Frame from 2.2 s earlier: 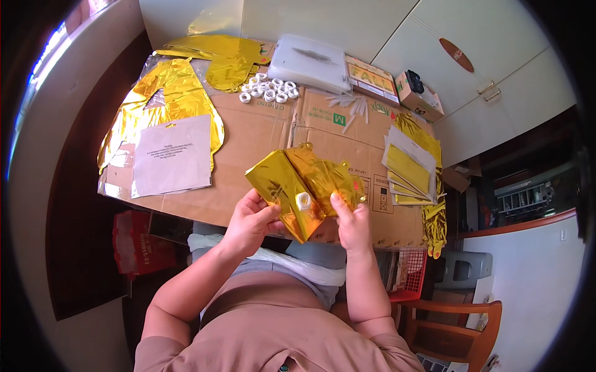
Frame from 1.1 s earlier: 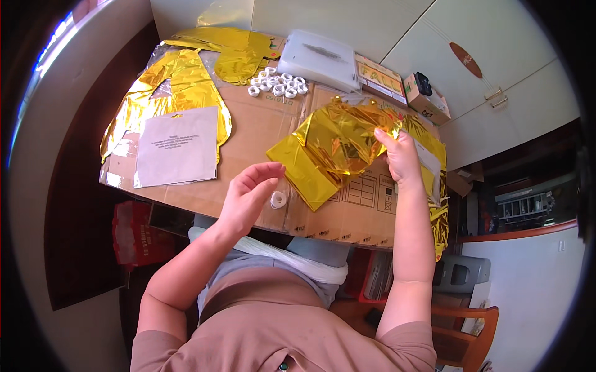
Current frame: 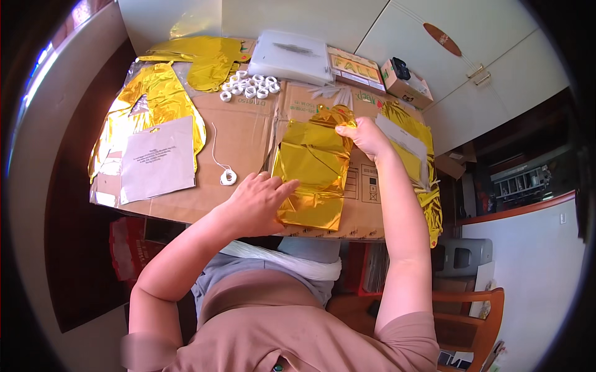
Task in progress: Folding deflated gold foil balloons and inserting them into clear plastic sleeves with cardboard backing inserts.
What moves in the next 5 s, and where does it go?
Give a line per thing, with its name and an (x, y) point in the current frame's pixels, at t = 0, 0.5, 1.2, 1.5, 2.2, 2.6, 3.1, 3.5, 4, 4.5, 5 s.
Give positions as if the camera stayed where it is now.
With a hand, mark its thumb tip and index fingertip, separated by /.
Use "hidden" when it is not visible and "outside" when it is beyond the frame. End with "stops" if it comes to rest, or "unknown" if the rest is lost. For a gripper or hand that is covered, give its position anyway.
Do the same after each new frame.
gold foil balloon: (314, 171) (310, 184) (313, 174) (314, 166) (312, 176) (312, 180) (312, 183) (311, 183) (310, 183) (312, 181) (345, 110)
left hand: (281, 222)/(297, 182) (274, 248)/(290, 236) (278, 246)/(299, 231) (281, 243)/(302, 230) (282, 243)/(306, 226) (279, 238)/(300, 226) (275, 236)/(296, 225) (290, 243)/(302, 229) (285, 238)/(296, 229) (282, 216)/(301, 194) (261, 202)/(264, 187)
right hand: (335, 129)/(334, 128) (330, 127)/(331, 128) (331, 118)/(332, 116) (329, 102)/(330, 100) (353, 226)/(350, 202) (341, 236)/(331, 220) (334, 234)/(329, 222) (331, 237)/(324, 226) (329, 237)/(321, 226) (336, 222)/(333, 210) (372, 102)/(374, 96)

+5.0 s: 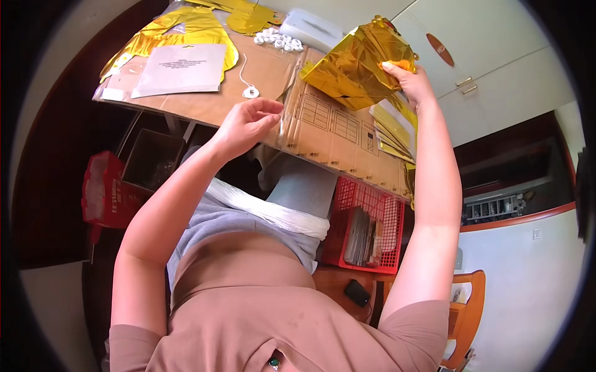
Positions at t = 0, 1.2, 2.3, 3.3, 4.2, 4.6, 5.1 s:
gold foil balloon: (359, 67) (360, 54) (320, 117) (319, 120) stops
left hand: (279, 116)/(280, 109) (278, 122)/(281, 117) (291, 125)/(299, 114) (275, 163)/(301, 144) (285, 154)/(302, 141) stops
right hand: (382, 63)/(383, 62) (384, 52)/(383, 52) (333, 169)/(327, 152) (333, 175)/(327, 162) (333, 177)/(330, 159) (339, 180)/(338, 158) (341, 170)/(339, 159)

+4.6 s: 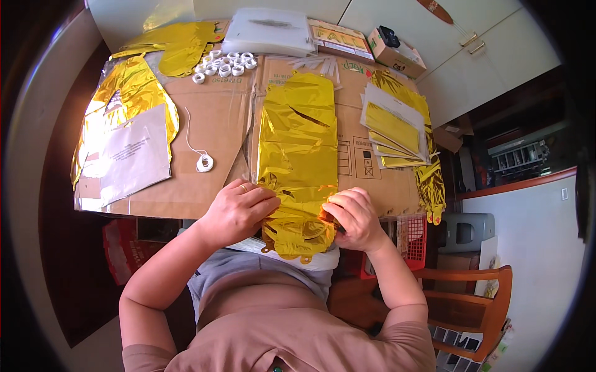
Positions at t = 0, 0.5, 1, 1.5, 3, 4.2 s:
gold foil balloon: (299, 162) (299, 163) (300, 161) (301, 150) (300, 140) (294, 141)
left hand: (266, 216)/(278, 201) (267, 215)/(275, 203) (262, 207)/(268, 200) (262, 184)/(260, 181) (262, 185)/(253, 190) (299, 217)/(306, 179)
right hand: (336, 222)/(327, 204) (336, 210)/(330, 202) (337, 208)/(332, 203) (334, 187)/(335, 187) (332, 191)/(339, 194) (332, 193)/(340, 199)

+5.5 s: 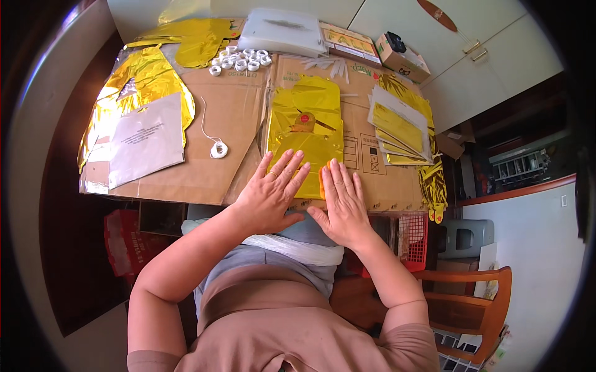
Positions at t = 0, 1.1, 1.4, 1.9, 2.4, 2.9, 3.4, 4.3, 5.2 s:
gold foil balloon: (306, 135) (320, 137) (319, 137) (314, 162) (317, 161) (315, 155) (316, 154) (314, 161) (313, 180)
left hand: (300, 216)/(305, 166) (292, 139)/(292, 145) (292, 141)/(292, 148) (274, 209)/(287, 176) (293, 223)/(307, 201) (295, 218)/(304, 199) (292, 207)/(300, 195) (282, 214)/(297, 195) (272, 215)/(291, 204)
right hand: (310, 210)/(327, 168) (354, 154)/(350, 155) (354, 156)/(348, 154) (350, 208)/(340, 196) (353, 221)/(360, 211) (345, 207)/(350, 206) (350, 212)/(358, 211) (340, 218)/(338, 209) (342, 221)/(344, 204)

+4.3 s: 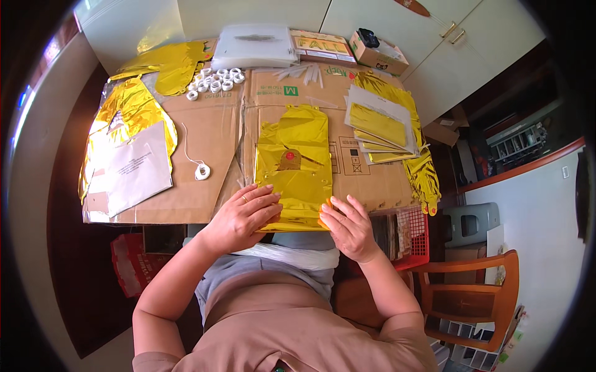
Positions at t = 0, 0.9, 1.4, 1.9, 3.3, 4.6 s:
gold foil balloon: (294, 170) (294, 189) (293, 199) (288, 200) (290, 196) (291, 196)
white ribbon roll: (202, 171) (202, 171) (202, 171) (202, 171) (304, 196) (300, 223)
left hand: (269, 225)/(280, 206) (259, 227)/(276, 215) (271, 240)/(279, 228) stops
right hand: (327, 223)/(323, 214) (329, 226)/(327, 209) (327, 222)/(325, 210) (314, 193)/(301, 179) (309, 205)/(316, 212) (304, 218)/(308, 214)

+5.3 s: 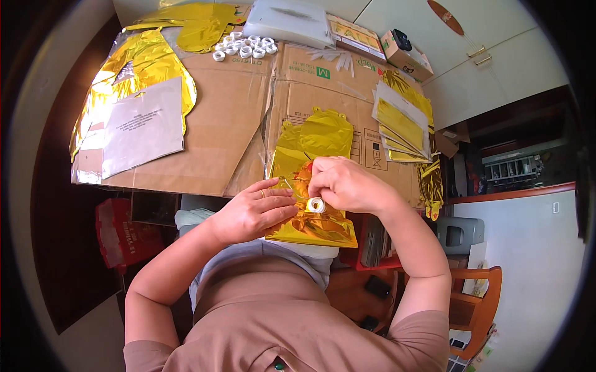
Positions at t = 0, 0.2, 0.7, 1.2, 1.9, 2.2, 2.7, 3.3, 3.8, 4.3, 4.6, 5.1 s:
gold foil balloon: (305, 173) (306, 170) (314, 179) (311, 177) (311, 175) (310, 175) (313, 164) (317, 152) (312, 146) stops
left hand: (280, 222)/(296, 209) (281, 222)/(296, 208) (284, 220)/(296, 208) (287, 219)/(299, 206) (289, 228)/(322, 202) (288, 230)/(314, 206) (285, 208)/(314, 185) (294, 166)/(302, 161) (295, 153)/(300, 151) (293, 150)/(302, 147) (299, 145)/(307, 140) (277, 161)/(266, 121)
right hand: (322, 193)/(314, 191) (328, 201)/(310, 192) (352, 221)/(351, 188) (332, 219)/(329, 208) (331, 217)/(328, 209) (329, 217)/(327, 210) (335, 200)/(332, 189) (348, 165)/(337, 153) (344, 167)/(342, 148) (341, 171)/(346, 144) stops

